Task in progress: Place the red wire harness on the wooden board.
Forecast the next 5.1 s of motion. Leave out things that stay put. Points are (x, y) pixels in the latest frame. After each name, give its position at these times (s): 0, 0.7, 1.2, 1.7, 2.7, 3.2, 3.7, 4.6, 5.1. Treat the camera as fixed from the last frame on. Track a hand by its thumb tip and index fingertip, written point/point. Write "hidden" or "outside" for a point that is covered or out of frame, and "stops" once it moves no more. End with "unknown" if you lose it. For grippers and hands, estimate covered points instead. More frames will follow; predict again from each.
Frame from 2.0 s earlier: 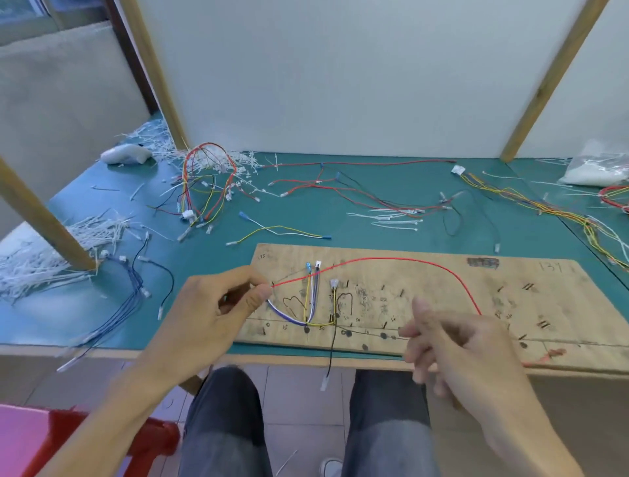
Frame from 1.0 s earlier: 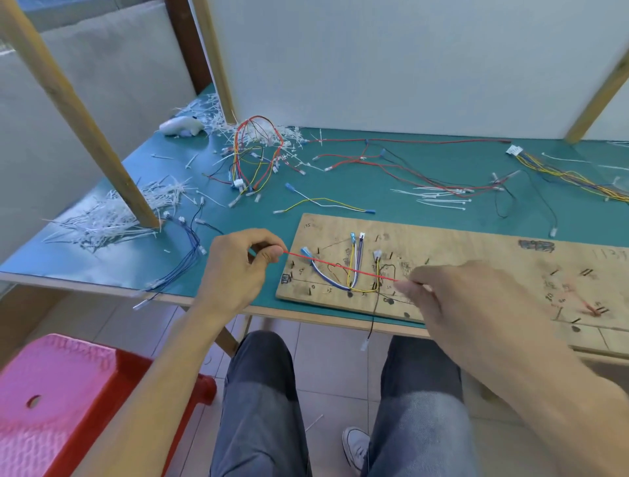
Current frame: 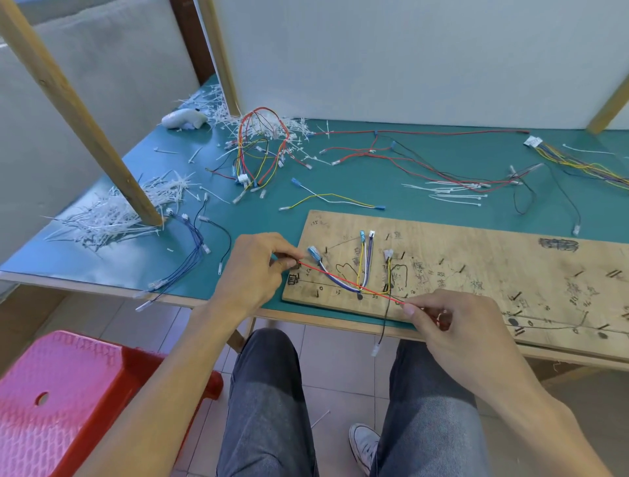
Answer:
long red wire with blue terminal: (395, 299) (413, 310) (442, 306) (463, 305) (478, 306) (474, 306) (470, 306) (472, 305) (476, 304)
left hand: (293, 261)/(304, 254) (310, 301)/(333, 277) (339, 339)/(357, 302) (394, 352)/(416, 309) (393, 355)/(422, 304) (392, 366)/(408, 318) (390, 368)/(409, 322) (392, 366)/(406, 316) (366, 245)/(370, 248)
right hand: (405, 309)/(401, 311) (423, 318)/(422, 315) (457, 307)/(456, 306) (480, 302)/(485, 300) (534, 320)/(525, 321) (528, 330)/(532, 307) (493, 332)/(498, 317) (489, 371)/(502, 322) (453, 213)/(448, 227)

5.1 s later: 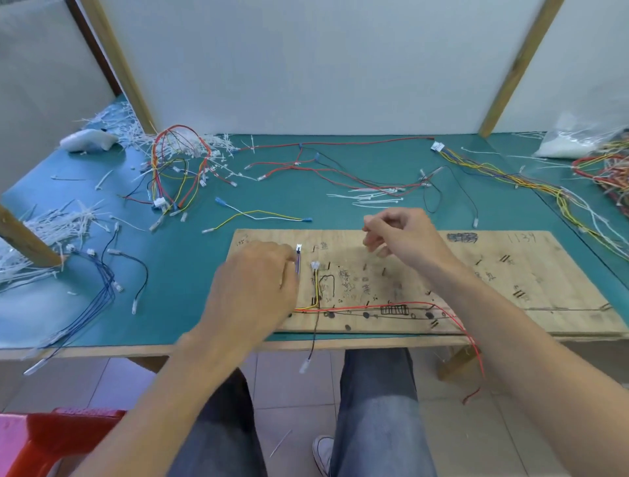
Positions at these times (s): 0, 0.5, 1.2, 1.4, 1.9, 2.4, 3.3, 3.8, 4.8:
red and black wire harness: (334, 172) (334, 172) (340, 175) (333, 169) (353, 96) (431, 69) (392, 167) (404, 266) (423, 298)
left hand: (286, 263)/(292, 265) (292, 209)/(294, 215) (322, 160)/(318, 161) (315, 134)/(320, 132) (312, 39)/(316, 31) (322, 1)/(326, 2) (250, 134)/(264, 138) (225, 301)/(234, 298) (243, 322)/(245, 313)
right hand: (367, 221)/(365, 235) (368, 197)/(369, 214) (370, 199)/(373, 215) (371, 199)/(374, 215) (371, 190)/(364, 204) (373, 176)/(360, 180) (443, 140)/(425, 141) (350, 250)/(333, 263) (374, 291)/(368, 282)

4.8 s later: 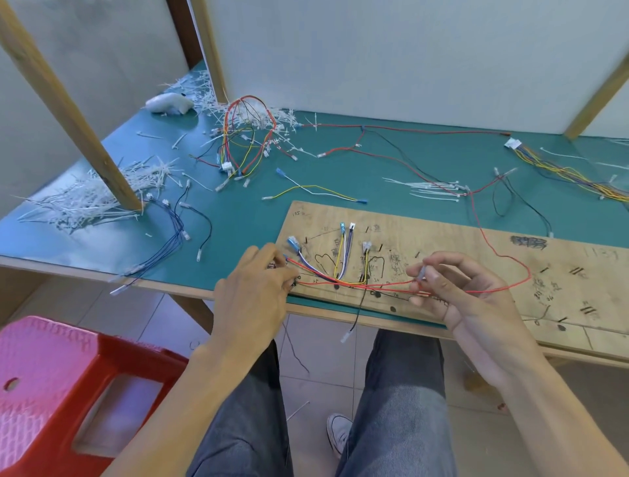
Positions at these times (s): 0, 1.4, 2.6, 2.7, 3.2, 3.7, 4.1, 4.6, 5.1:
red and black wire harness: (482, 292) (380, 194) (396, 251) (404, 244) (396, 208) (396, 202) (384, 199) (386, 245) (404, 287)
left hand: (293, 286)/(296, 277) (338, 320)/(358, 288) (336, 329)/(355, 307) (338, 329)/(358, 292) (339, 331)/(358, 288) (338, 324)/(358, 287) (339, 332)/(358, 290) (337, 326)/(350, 313) (332, 330)/(349, 304)
right hand: (430, 276)/(424, 267) (371, 232)/(369, 231) (349, 246)/(341, 246) (359, 237)/(350, 227) (355, 219)/(354, 231) (364, 210)/(362, 226) (351, 207)/(350, 220) (336, 254)/(338, 269) (357, 294)/(349, 276)

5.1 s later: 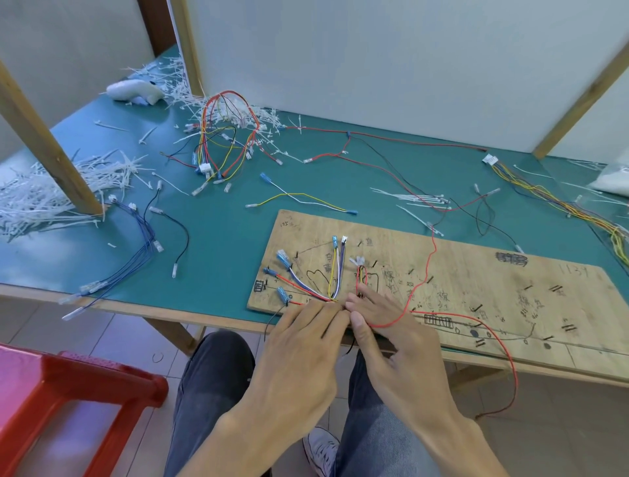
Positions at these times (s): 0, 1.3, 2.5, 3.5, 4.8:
red and black wire harness: (405, 310) (435, 377) (404, 314) (413, 314) (408, 312)
left hand: (327, 355)/(346, 326) (320, 358)/(350, 317) (323, 353)/(357, 305) (320, 358)/(357, 306) (344, 328)/(363, 299)
right hand: (357, 317)/(348, 298) outside/(558, 453) (435, 310)/(436, 316) (501, 345)/(485, 336) (502, 339)/(495, 339)

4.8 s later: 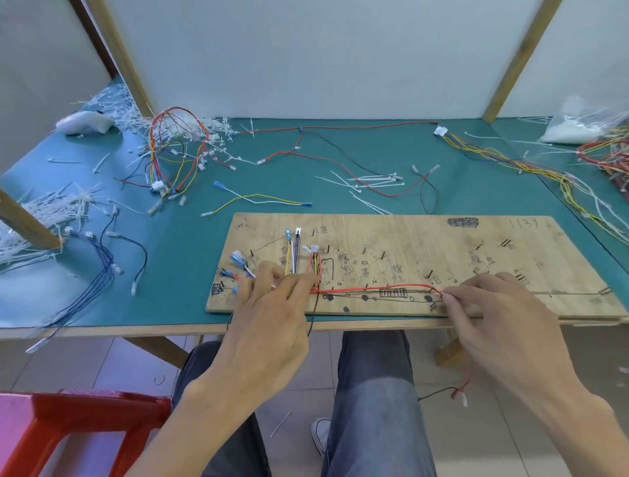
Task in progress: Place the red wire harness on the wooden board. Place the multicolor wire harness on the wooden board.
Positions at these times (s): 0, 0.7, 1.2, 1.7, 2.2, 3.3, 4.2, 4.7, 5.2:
red and black wire harness: (364, 289) (386, 289) stops
multicolor wire harness with white connector: (528, 167) (528, 167) (529, 169) (535, 169) (549, 173) (579, 175) (431, 146) (367, 126) (531, 179)
left hand: (295, 314)/(313, 284) (398, 256)/(390, 242) (385, 259)/(394, 254) (391, 256)/(400, 248) (391, 253)/(403, 248) (472, 144)/(471, 160) unknown
right hand: (449, 299)/(446, 300) (464, 192)/(461, 197) (446, 142)/(443, 138) (450, 122)/(451, 122) (484, 99)/(483, 98) (479, 178)/(488, 155) (569, 181)/(577, 190) (590, 148)/(603, 173) (543, 150)/(559, 177)

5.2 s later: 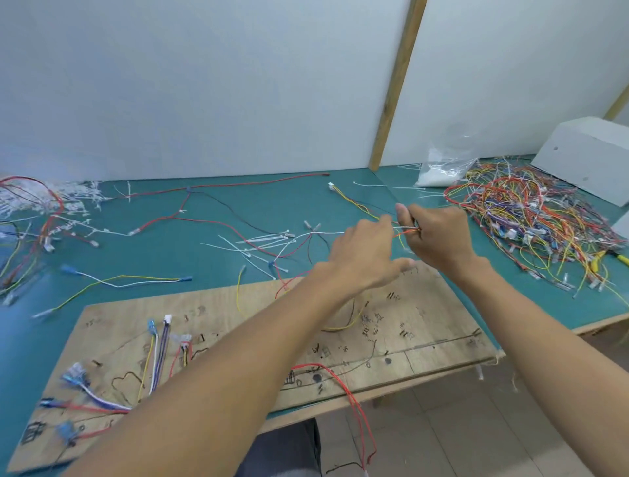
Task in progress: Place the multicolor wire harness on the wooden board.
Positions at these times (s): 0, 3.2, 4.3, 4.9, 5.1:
multicolor wire harness with white connector: (401, 231) outside (15, 439) outside outside
left hand: (408, 256)/(382, 231) outside outside outside outside
right hand: (404, 205)/(420, 229) outside (80, 445)/(106, 457) outside outside

